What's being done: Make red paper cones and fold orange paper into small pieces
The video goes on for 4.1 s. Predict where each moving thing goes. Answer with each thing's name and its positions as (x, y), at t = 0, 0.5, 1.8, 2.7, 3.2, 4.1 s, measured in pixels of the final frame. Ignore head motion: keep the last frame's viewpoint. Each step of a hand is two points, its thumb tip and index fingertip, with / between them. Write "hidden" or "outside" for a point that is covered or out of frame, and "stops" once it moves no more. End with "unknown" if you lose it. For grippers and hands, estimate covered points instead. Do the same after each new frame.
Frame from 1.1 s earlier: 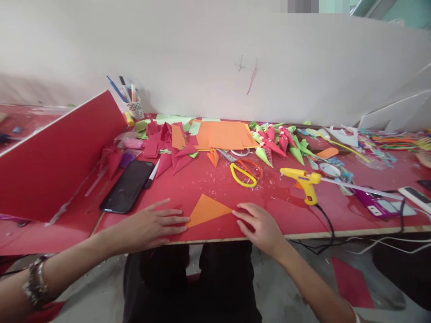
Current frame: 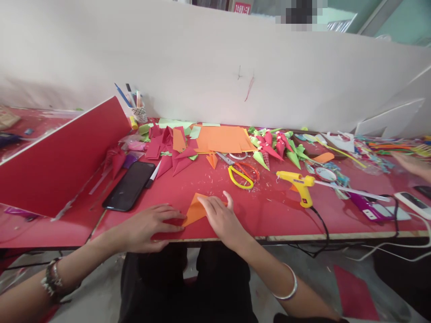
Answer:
folded orange paper: (196, 209) (204, 199) (205, 162) (208, 164) (207, 164) (205, 170)
left hand: (165, 239)/(186, 232) (184, 201)/(201, 195) (191, 167)/(190, 170) (205, 173)/(205, 180) (200, 167)/(200, 175) (206, 177)/(205, 175)
right hand: (212, 210)/(198, 198) (222, 199)/(213, 201) (219, 170)/(220, 172) (211, 172)/(212, 175) (212, 170)/(212, 173) (207, 176)/(206, 174)

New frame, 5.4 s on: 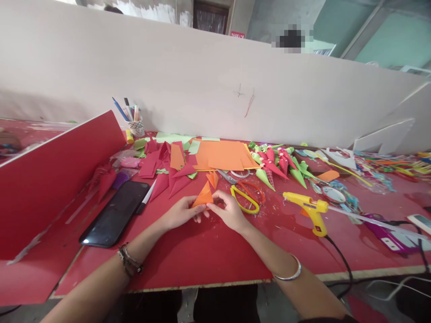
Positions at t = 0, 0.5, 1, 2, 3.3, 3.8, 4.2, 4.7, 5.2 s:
folded orange paper: (204, 196) (204, 193) (203, 193) (202, 201) (204, 216) (201, 205) (204, 201) (204, 203) (205, 199)
left hand: (209, 206)/(209, 210) (207, 200)/(205, 208) (205, 198)/(203, 209) (206, 199)/(204, 215) (203, 202)/(202, 222) (206, 199)/(197, 210) (204, 201)/(208, 215) (206, 207)/(209, 218) (208, 206)/(201, 218)
right hand: (209, 204)/(209, 204) (211, 197)/(211, 211) (209, 199)/(208, 212) (207, 204)/(210, 217) (208, 206)/(211, 206) (209, 212)/(206, 203) (212, 204)/(213, 208) (210, 206)/(212, 201) (210, 203)/(211, 207)

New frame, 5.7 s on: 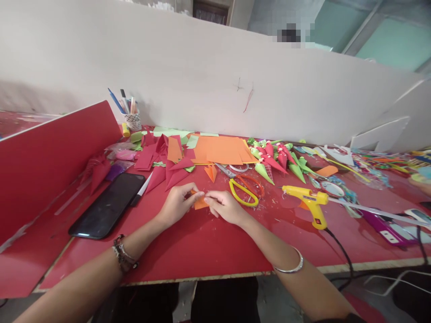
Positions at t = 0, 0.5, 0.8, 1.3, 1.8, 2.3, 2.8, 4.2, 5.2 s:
folded orange paper: (199, 201) (208, 197) (209, 197) (206, 195) (197, 213) (197, 211) (209, 199) (200, 199) (199, 193)
left hand: (204, 193)/(197, 201) (205, 194)/(199, 202) (206, 195)/(201, 203) (204, 193)/(199, 203) (205, 193)/(196, 207) (204, 193)/(195, 209) (207, 199)/(201, 214) (202, 188)/(194, 200) (209, 200)/(202, 219)
right hand: (204, 199)/(207, 208) (210, 188)/(211, 198) (209, 190)/(212, 206) (205, 195)/(215, 210) (201, 204)/(212, 217) (200, 205)/(213, 217) (210, 190)/(214, 207) (207, 196)/(210, 209) (204, 204)/(204, 220)

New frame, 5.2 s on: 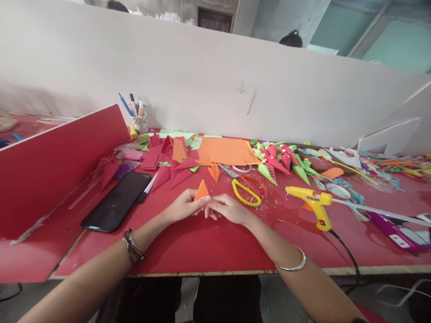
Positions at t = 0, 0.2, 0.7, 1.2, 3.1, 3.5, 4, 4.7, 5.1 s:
red paper cone: (187, 163) (187, 163) (187, 163) (187, 163) (162, 128) (188, 181) (190, 175) (194, 180) (189, 184)
red paper cone: (181, 176) (181, 176) (181, 176) (181, 176) (181, 176) (181, 176) (181, 176) (181, 176) (172, 172)
red paper cone: (163, 177) (163, 177) (163, 177) (163, 177) (163, 177) (163, 177) (163, 177) (163, 177) (158, 166)
orange paper sheet: (224, 151) (224, 151) (224, 151) (224, 151) (224, 151) (224, 151) (223, 149) (234, 126) (224, 148)
left hand: (212, 197)/(205, 216) (212, 198)/(198, 217) (213, 200)/(205, 216) (211, 196)/(199, 211) (163, 144)/(157, 148) (187, 195)/(180, 188) (192, 198)/(199, 183) (192, 194)/(193, 177) (169, 177)/(166, 165)
right hand: (207, 201)/(207, 217) (205, 205)/(205, 223) (205, 203)/(205, 219) (205, 207)/(211, 222) (205, 221)/(196, 228) (218, 196)/(212, 196) (228, 165)/(224, 156) (250, 118)/(245, 117) (219, 164)/(219, 162)

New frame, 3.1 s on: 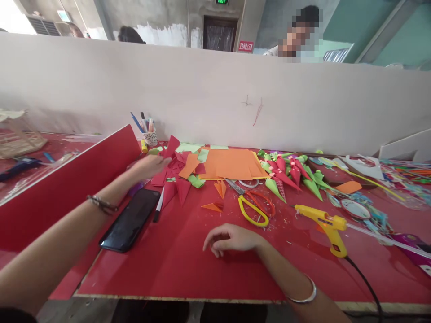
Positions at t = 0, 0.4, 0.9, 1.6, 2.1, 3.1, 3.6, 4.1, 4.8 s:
red paper cone: (170, 148) (195, 200) (197, 194) (202, 198) (196, 202) stops
red paper cone: (182, 188) (182, 188) (182, 188) (182, 188) (180, 184) hidden hidden (160, 168) (162, 169)
red paper cone: (168, 191) (168, 191) (168, 191) (168, 191) (167, 181) hidden hidden hidden hidden
orange paper sheet: (230, 164) (230, 164) (230, 163) (241, 142) (231, 162) stops
orange paper strip: (189, 165) (189, 165) (189, 165) (189, 165) (189, 165) (191, 171) (199, 170) stops
left hand: (171, 163)/(166, 166) (195, 213)/(188, 205) (199, 217)/(206, 200) (199, 212)/(200, 194) (177, 193)/(174, 181) unknown
right hand: (212, 247)/(203, 252) (224, 217)/(219, 216) (235, 179)/(230, 170) (256, 136)/(251, 134) (226, 179)/(225, 177) (189, 179)/(188, 171) (204, 179)/(204, 173) (209, 178)/(210, 170) (206, 178)/(207, 168)

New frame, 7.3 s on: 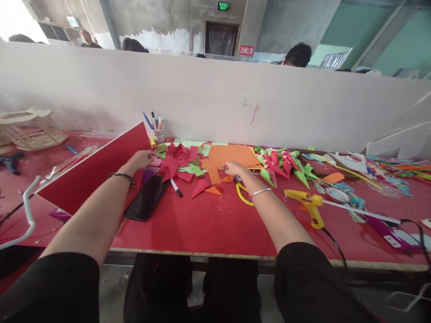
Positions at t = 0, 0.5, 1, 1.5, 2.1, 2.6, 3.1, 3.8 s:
folded orange paper: (213, 190) (213, 190) (213, 190) (213, 190) (213, 190) (213, 190) (213, 190) (220, 202)
red board with white edge: (98, 169) (96, 166) (106, 171) stops
left hand: (157, 158)/(156, 155) (146, 133)/(147, 132) (179, 160)/(178, 144) (183, 153)/(183, 152) (183, 167)/(185, 162) (182, 168)/(184, 161) (184, 167)/(185, 160) (217, 202)/(218, 199)
right hand: (224, 172)/(225, 170) (224, 174)/(225, 171) (227, 168)/(227, 164) (231, 162)/(228, 163) (213, 149)/(214, 146) (200, 145)/(201, 143) (220, 142)/(222, 138) (247, 195)/(240, 193)

